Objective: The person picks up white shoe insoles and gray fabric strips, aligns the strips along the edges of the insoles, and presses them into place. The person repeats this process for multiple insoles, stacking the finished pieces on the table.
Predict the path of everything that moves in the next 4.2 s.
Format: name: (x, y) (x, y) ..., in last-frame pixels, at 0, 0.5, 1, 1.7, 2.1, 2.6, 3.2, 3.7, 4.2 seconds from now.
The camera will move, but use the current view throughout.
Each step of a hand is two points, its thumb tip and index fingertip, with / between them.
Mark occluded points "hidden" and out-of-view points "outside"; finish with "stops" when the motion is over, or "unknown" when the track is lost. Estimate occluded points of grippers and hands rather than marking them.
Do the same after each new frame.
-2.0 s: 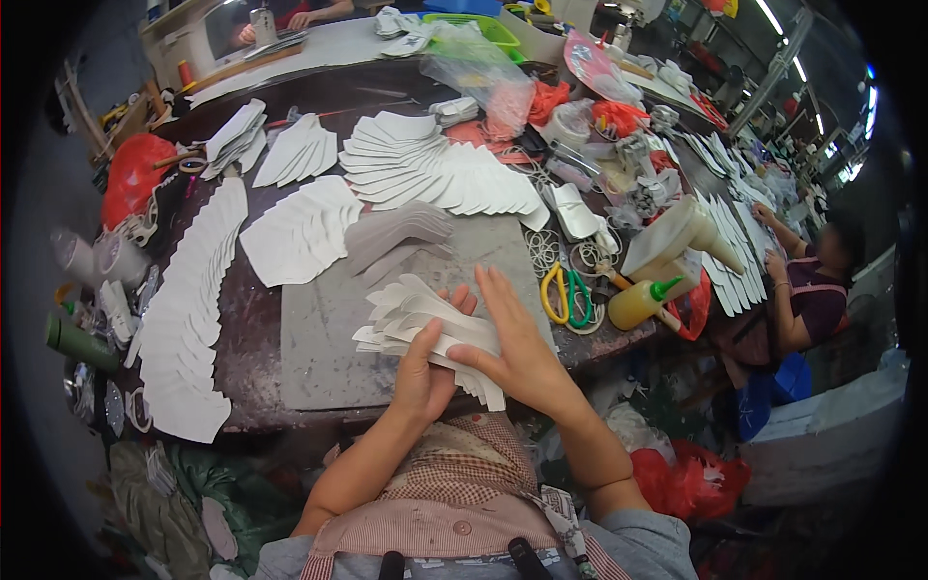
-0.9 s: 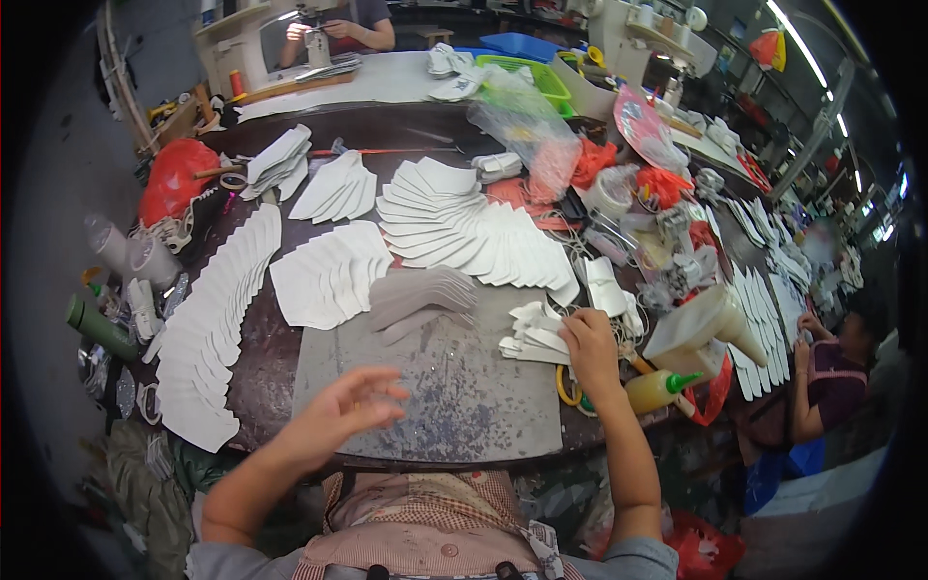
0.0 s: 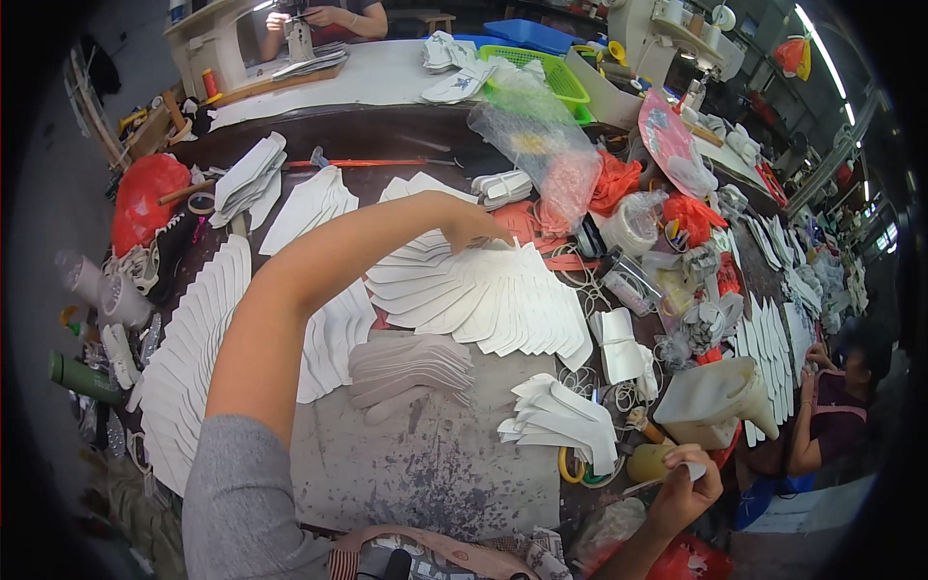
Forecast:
stack of gray strips: (412, 370) (412, 370) (436, 370) (661, 320) (649, 360) (638, 350) stops
fanned stack of white insoles: (442, 287) (442, 287) (442, 287) (442, 287) (442, 287) (442, 287) (442, 287) (442, 279) (327, 334)
pale fabric strip: (693, 471) (476, 506) (493, 507) (452, 492) (457, 496) (478, 499) (486, 500) (486, 500) (495, 496)
left hand: (454, 249)/(501, 249) (410, 411)/(427, 316) (417, 391)/(429, 317) (622, 351)/(661, 301) (629, 373)/(643, 314) (598, 335)/(606, 271) (470, 240)/(486, 240) (446, 236)/(466, 223) (375, 193)/(396, 144)
right hand: (681, 464)/(681, 457) (477, 495)/(473, 493) (488, 478)/(483, 468) (468, 502)/(461, 489) (471, 501)/(461, 490) (477, 494)/(470, 484) (481, 489)/(476, 481) (484, 485)/(478, 480) (491, 473)/(487, 464)

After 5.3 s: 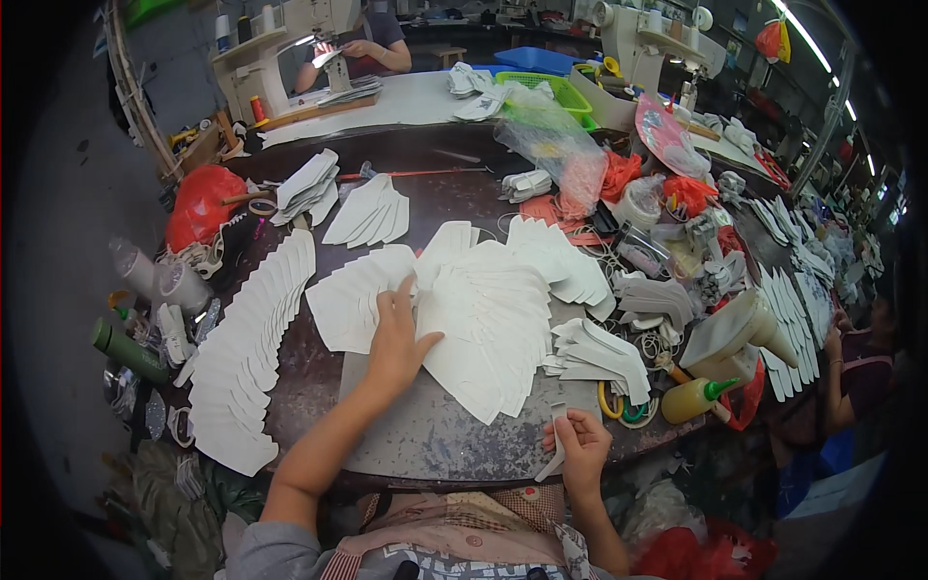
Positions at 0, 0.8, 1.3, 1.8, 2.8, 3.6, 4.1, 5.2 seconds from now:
pale fabric strip: (557, 442) (582, 426) (478, 211) (467, 229) (466, 194) (510, 177) (542, 420) (467, 424)
white insole piece: hidden hidden hidden hidden hidden hidden (442, 223) (454, 454)
left hand: (437, 334)/(412, 281) (464, 369)/(472, 344) (442, 239)/(449, 238) (439, 238)/(445, 240) (423, 231)/(422, 219) (424, 215)/(424, 204) (426, 237)/(439, 225) (461, 497)/(451, 456)
right hand: (560, 419)/(556, 415) (589, 413)/(582, 412) (479, 210)/(481, 215) (463, 232)/(468, 232) (457, 211)/(454, 197) (502, 185)/(500, 183) (544, 396)/(529, 406) (482, 427)/(486, 427)

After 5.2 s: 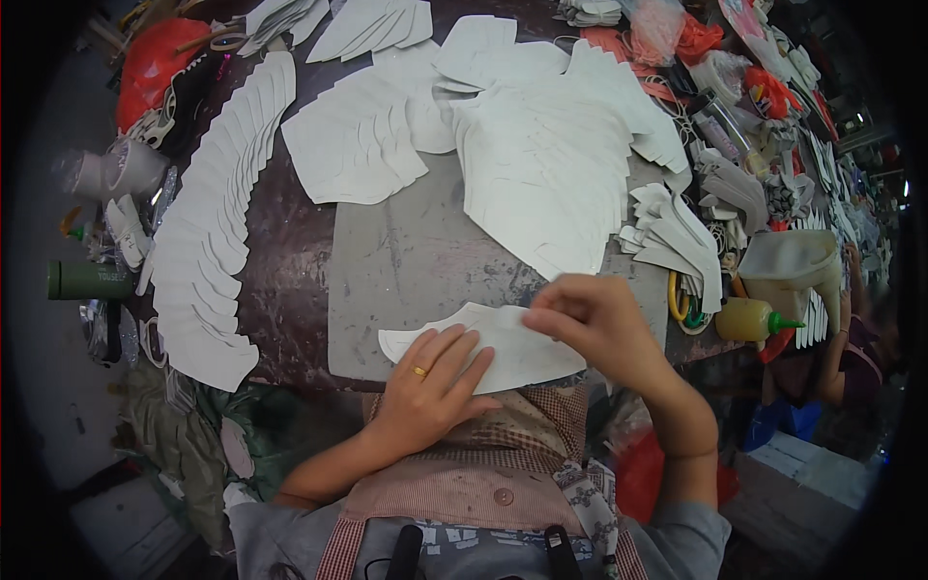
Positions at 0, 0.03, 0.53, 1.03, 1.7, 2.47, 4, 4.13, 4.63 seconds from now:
pale fabric strip: (519, 313) (503, 310) (500, 312) (500, 312) (533, 318) (553, 321) (361, 241) stops
white insole piece: (490, 348) (491, 347) (491, 351) (490, 352) (498, 346) (504, 340) (329, 297) stops
pale fabric strip: hidden hidden hidden hidden hidden hidden (760, 408) (671, 433) (627, 342)
white insole piece: hidden hidden hidden hidden hidden hidden (569, 234) (569, 234) (585, 149)
left hand: (496, 406)/(489, 352) (497, 407)/(489, 353) (512, 409)/(489, 358) (511, 405)/(488, 358) (513, 412)/(483, 323) (538, 410)/(568, 334) (598, 271)/(641, 239) (506, 257)/(548, 210) (502, 165)/(507, 145)
right hand: (542, 321)/(543, 318) (526, 315)/(530, 317) (509, 307)/(516, 318) (511, 311)/(517, 319) (558, 319)/(573, 329) (582, 358)/(589, 358) (750, 371)/(758, 364) (703, 376)/(705, 366) (638, 312)/(632, 303)

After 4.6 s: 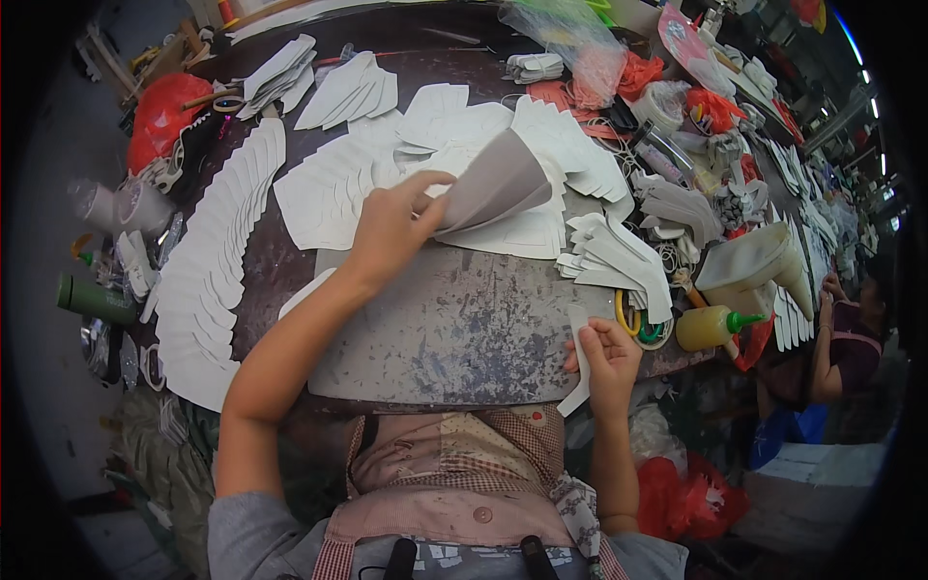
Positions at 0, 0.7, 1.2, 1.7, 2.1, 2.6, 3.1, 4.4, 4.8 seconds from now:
pale fabric strip: (579, 360) (570, 314) (469, 356) (474, 354) (502, 354) (501, 354) (512, 354) (342, 278) (342, 278)
white insole piece: (493, 186) (460, 350) (458, 381) (459, 385) (468, 379) (471, 377) (460, 378) (313, 323) (313, 323)
pale fabric strip: hidden hidden hidden hidden hidden hidden hidden (634, 246) (693, 392)
left hand: (447, 212)/(451, 195) (441, 399)/(456, 377) (472, 440)/(455, 382) (477, 442)/(458, 386) (484, 451)/(455, 382) (490, 443)/(466, 358) (516, 453)/(529, 373) (497, 333)/(528, 278) (537, 282)/(576, 245)
right hand: (584, 330)/(579, 323) (570, 279)/(562, 275) (469, 347)/(476, 352) (473, 347)/(482, 354) (533, 355)/(546, 364) (532, 356)/(543, 366) (552, 384)/(560, 382) (611, 266)/(618, 249) (692, 370)/(687, 366)

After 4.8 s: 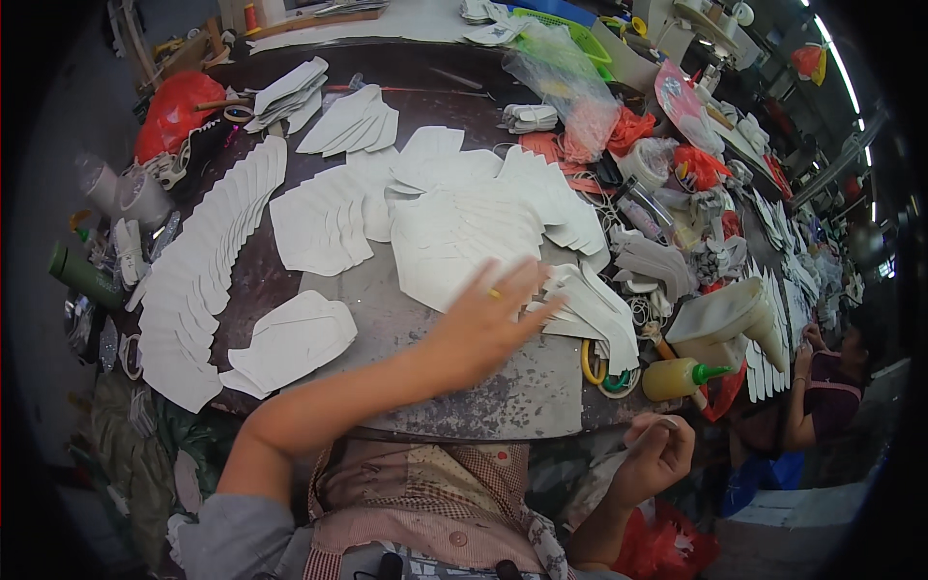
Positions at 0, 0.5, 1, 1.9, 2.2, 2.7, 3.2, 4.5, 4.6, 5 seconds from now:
pale fabric strip: (652, 438) (549, 379) (486, 383) (447, 382) (467, 381) (463, 383) (471, 386) (328, 300) stops
white insole piece: (442, 275) (476, 231) (426, 405) (429, 412) (436, 406) (420, 407) (420, 407) (290, 339) stops
pale fabric strip: hidden hidden hidden hidden hidden hidden hidden (700, 448) (634, 447) (540, 399)
white insole piece: hidden hidden hidden hidden hidden hidden hidden (448, 268) (448, 268) (474, 233)
left hand: (506, 325)/(547, 293) (429, 263)/(428, 247) (434, 463)/(434, 423) (451, 467)/(424, 414) (449, 469)/(420, 407) (474, 483)/(475, 404) (483, 474)/(495, 398) (526, 336)/(566, 297) (478, 313)/(510, 269) (430, 257)/(439, 241)
right hand: (653, 417)/(648, 412) (557, 359)/(548, 355) (498, 373)/(493, 377) (463, 387)/(470, 389) (486, 382)/(500, 394) (498, 391)/(510, 399) (509, 422)/(519, 415) (686, 434)/(681, 433) (635, 422)/(626, 425) (542, 365)/(536, 363)

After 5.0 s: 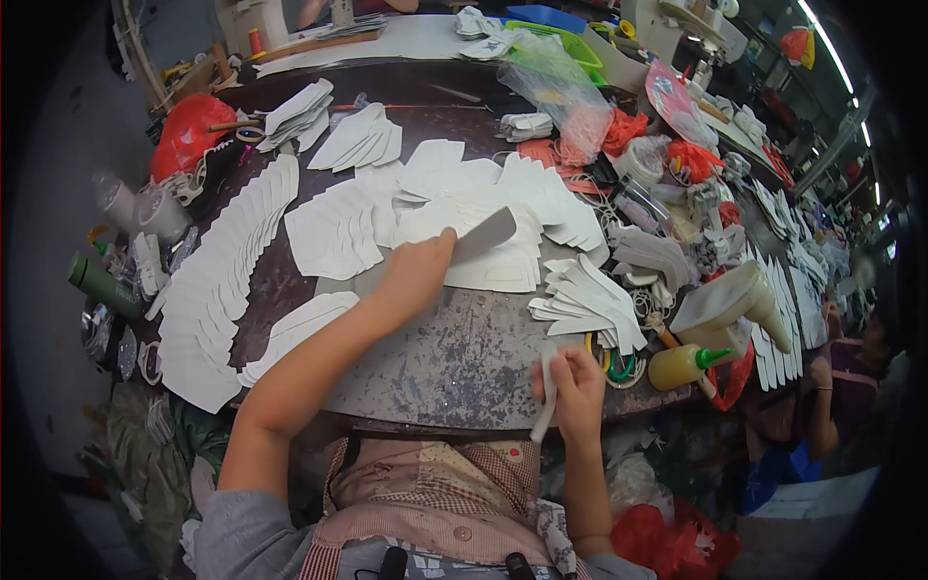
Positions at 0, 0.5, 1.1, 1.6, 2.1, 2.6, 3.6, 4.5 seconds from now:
pale fabric strip: (547, 389) (522, 316) (445, 380) (457, 384) (474, 388) (456, 385) (466, 385) (474, 380)
white insole piece: (478, 235) (434, 371) (428, 402) (427, 403) (441, 402) (435, 402) (424, 396) (435, 394)
left hand: (440, 260)/(448, 245) (421, 407)/(441, 389) (445, 459)/(437, 406) (449, 461)/(441, 408) (442, 459)/(436, 405) (425, 440)/(436, 404) (437, 431)/(444, 404) (464, 463)/(441, 383)
right hand: (547, 356)/(542, 355) (530, 291)/(526, 296) (445, 370)/(451, 379) (450, 374)/(457, 378) (496, 387)/(504, 397) (434, 372)/(447, 380) (449, 373)/(460, 385) (498, 374)/(510, 380)

